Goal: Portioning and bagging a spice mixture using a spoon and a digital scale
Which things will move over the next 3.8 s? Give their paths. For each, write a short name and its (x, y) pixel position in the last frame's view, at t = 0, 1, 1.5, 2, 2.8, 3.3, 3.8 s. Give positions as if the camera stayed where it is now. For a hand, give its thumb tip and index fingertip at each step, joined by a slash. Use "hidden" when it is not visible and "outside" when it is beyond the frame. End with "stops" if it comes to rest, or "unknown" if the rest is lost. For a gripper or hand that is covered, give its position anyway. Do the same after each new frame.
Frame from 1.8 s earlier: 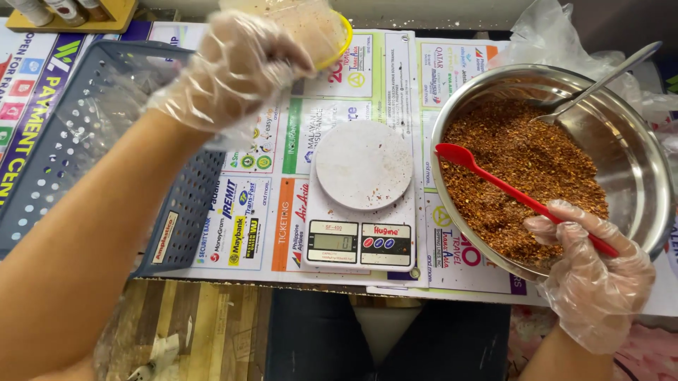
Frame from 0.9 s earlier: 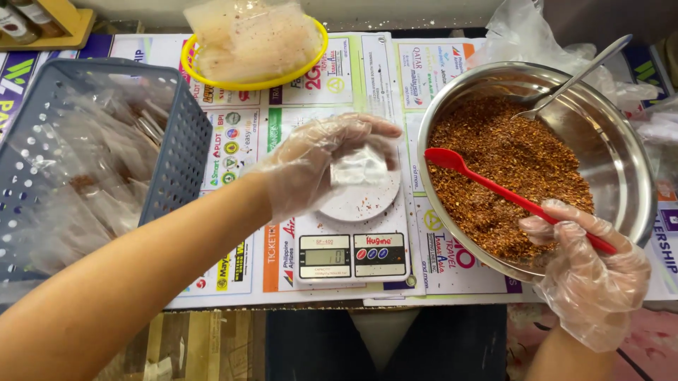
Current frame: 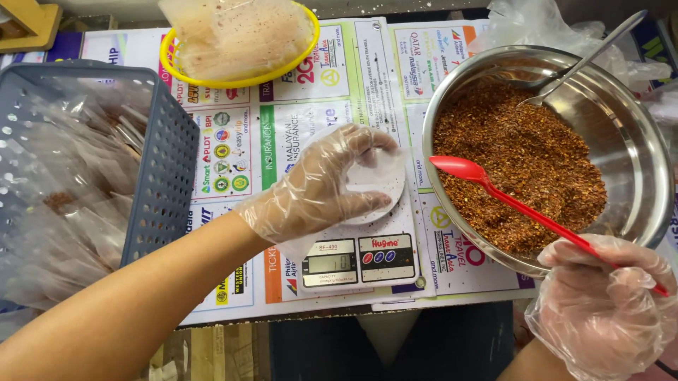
red plastic spoon: (542, 219) (540, 236) (505, 233) (554, 232) (606, 232) (634, 226) (626, 186)
small clear plastic bag: (369, 178) (382, 182) (381, 193) (383, 191) (441, 178) (501, 180) (458, 140)
left hand: (383, 201)/(394, 153) (388, 214)/(402, 164) (391, 215)/(407, 168) (383, 208)/(386, 171) (433, 181)/(442, 141) (504, 204)/(493, 160) (453, 180)/(464, 151)
right hand: (626, 279)/(602, 253) (628, 294)/(601, 269) (583, 285)/(558, 257) (652, 263)/(599, 244) outside/(661, 246) outside outside

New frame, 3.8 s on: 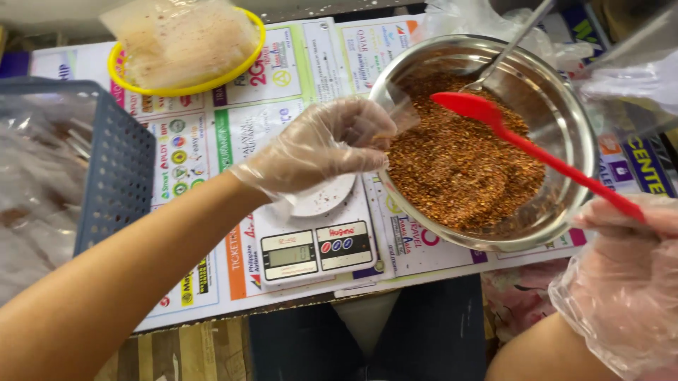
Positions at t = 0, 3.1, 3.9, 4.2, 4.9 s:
red plastic spoon: (542, 156) (420, 190) (483, 166) (483, 167) (445, 207)
small clear plastic bag: (381, 125) (281, 151) (269, 155) (273, 156) (277, 158)
left hand: (382, 162)/(389, 134) (253, 126)/(302, 135) (280, 146)/(291, 147) (283, 161)/(293, 163) (276, 142)/(291, 162)
right hand: (674, 242)/(635, 210) (463, 233)/(456, 212) (523, 175)/(512, 171) (524, 176)/(514, 171) (467, 233)/(479, 239)

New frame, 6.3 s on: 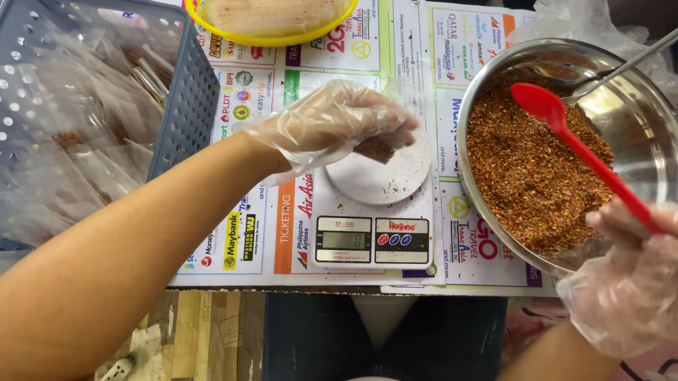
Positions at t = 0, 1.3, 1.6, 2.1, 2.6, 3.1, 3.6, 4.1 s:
red plastic spoon: (591, 160) (571, 178) (580, 172) (572, 179) (565, 179) (563, 187) (557, 180) (563, 190)
small clear plastic bag: (386, 135) (380, 135) (382, 121) (366, 125) (305, 38) (87, 99) (114, 132) (126, 137)
left hand: (396, 120)/(413, 127) (399, 128)/(415, 129) (394, 116)/(397, 123) (383, 112)/(389, 105) (338, 10)/outside (37, 71)/(78, 86) (75, 105)/(107, 108) (105, 116)/(107, 118)
right hand: (671, 243)/(652, 213) (618, 229)/(594, 213) (630, 204)/(621, 196) (642, 223)/(623, 198) (625, 203)/(605, 189) (611, 199)/(600, 194) (603, 191)/(596, 187) (599, 196)/(591, 186)

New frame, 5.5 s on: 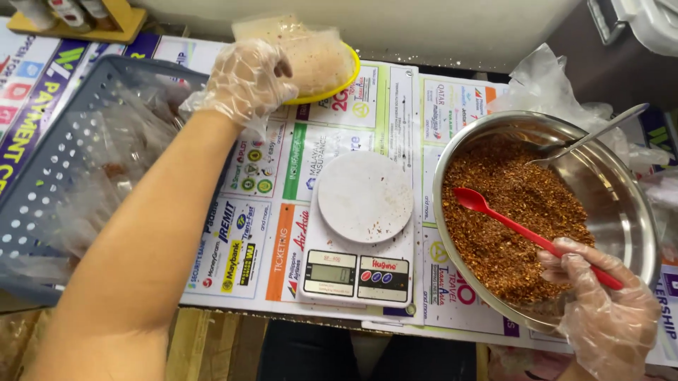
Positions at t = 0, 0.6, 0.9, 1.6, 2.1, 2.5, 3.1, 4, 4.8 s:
red plastic spoon: (538, 239) (535, 236) (536, 236) (535, 234) (546, 239) (529, 263) (521, 267) (426, 256) (528, 253)
small clear plastic bag: hidden hidden hidden (360, 129) (356, 170) (374, 186) (378, 205) (370, 211) (363, 206)
left hand: (292, 87)/(288, 75) (285, 82)/(277, 85) (278, 75)/(273, 87) (345, 133)/(360, 112) (359, 161)/(359, 157) (381, 205)/(410, 167) (374, 228)/(390, 194) (375, 234)/(384, 210) (370, 226)/(375, 197)
right hand: (565, 258)/(566, 245) (571, 250)/(563, 241) (573, 250)/(563, 240) (571, 255)/(564, 239) (583, 283)/(579, 255) (604, 323)/(579, 292) (586, 329)/(564, 299) (461, 295)/(455, 272) (552, 271)/(547, 260)

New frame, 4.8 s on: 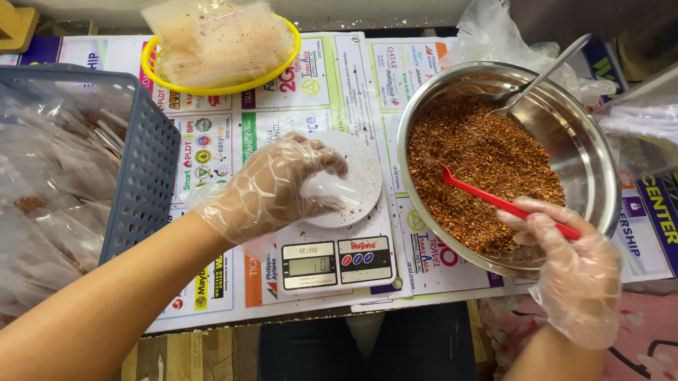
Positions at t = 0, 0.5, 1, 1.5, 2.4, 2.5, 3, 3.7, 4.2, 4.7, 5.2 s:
red plastic spoon: (504, 204) (555, 202) (509, 201) (432, 212) (534, 171) (536, 172) (532, 173) (533, 177) (529, 175) (521, 170) (520, 168)
small clear plastic bag: (331, 188) (331, 185) (334, 187) (334, 183) (330, 175) (335, 175) (311, 172) (317, 168) (315, 180) (318, 176) (251, 273)
left hand: (342, 208)/(342, 176) (340, 211)/(342, 174) (343, 214)/(343, 177) (352, 212)/(342, 187) (342, 167)/(350, 183) (348, 175)/(353, 186) (339, 171)/(346, 157) (329, 183)/(331, 163) (327, 181)/(325, 189) (300, 182)/(319, 182) (285, 178)/(296, 159)
right hand: (530, 218)/(524, 208) (610, 219)/(594, 207) (578, 219)/(556, 198) (495, 255)/(481, 221) (580, 194)/(572, 180) (580, 194)/(571, 181) (578, 198)/(570, 184) (580, 198)/(572, 185) (581, 202)/(572, 189) stops

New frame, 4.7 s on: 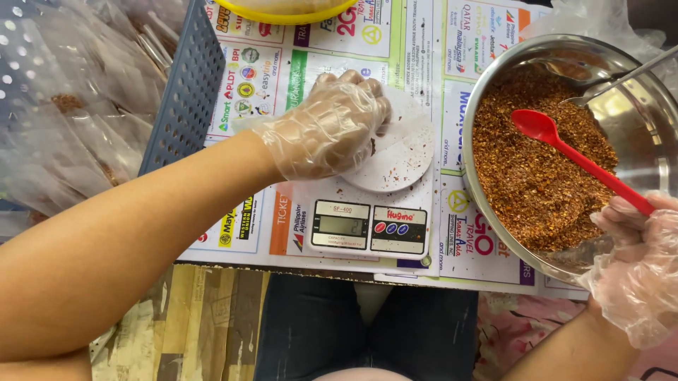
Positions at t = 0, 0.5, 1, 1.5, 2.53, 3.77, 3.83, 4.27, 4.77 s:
red plastic spoon: (593, 168) (594, 165) (597, 174) (618, 182) (569, 221) (624, 152) (623, 158) (605, 172) (610, 173)
small clear plastic bag: (371, 132) (287, 220) (270, 241) (322, 152) (378, 142) (377, 115) stops
left hand: (350, 136)/(370, 139) (341, 126)/(356, 107) (296, 282)/(296, 236) (336, 134)/(342, 110) (378, 111)/(386, 94) (385, 105)/(397, 103) (384, 115)/(391, 111) (382, 125)/(387, 124) (373, 129)/(366, 133)
right hand: (664, 220)/(651, 199) (664, 216)/(653, 201) (665, 213)/(649, 197) (677, 209)/(659, 196) (599, 276)/(587, 280) outside/(655, 190) outside/(660, 190) (669, 202)/(652, 192) (667, 198)/(647, 192)

